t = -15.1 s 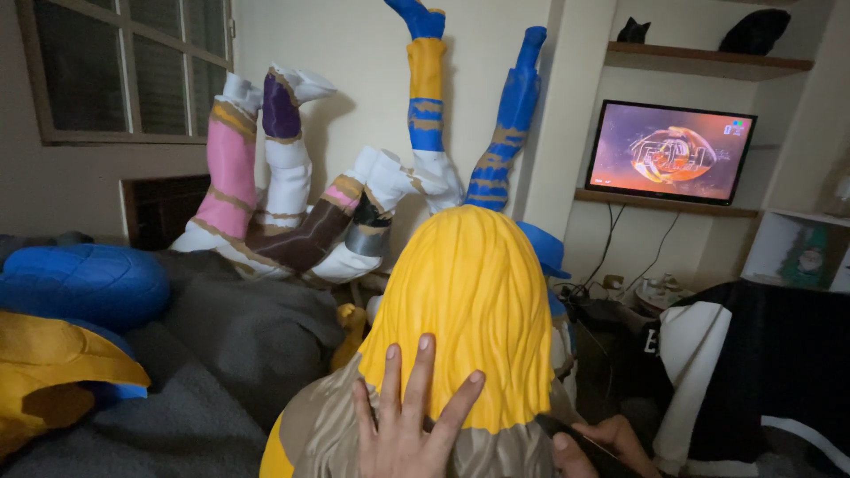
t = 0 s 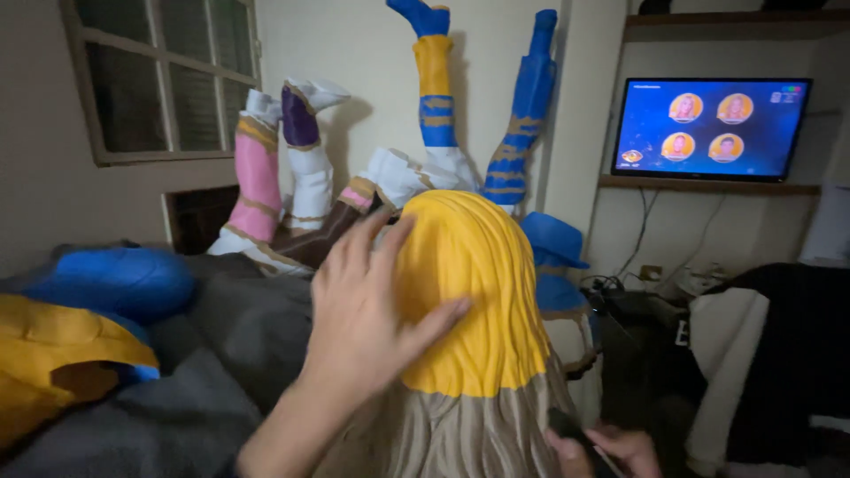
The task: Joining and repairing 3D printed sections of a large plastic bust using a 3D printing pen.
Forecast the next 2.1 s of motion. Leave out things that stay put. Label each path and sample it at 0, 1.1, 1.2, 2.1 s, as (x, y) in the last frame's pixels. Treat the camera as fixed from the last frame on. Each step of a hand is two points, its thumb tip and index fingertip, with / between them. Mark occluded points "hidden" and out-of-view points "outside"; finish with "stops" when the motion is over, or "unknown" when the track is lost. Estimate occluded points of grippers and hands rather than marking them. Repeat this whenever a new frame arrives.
left hand: (460, 302)/(399, 215) (497, 268)/(471, 213) stops

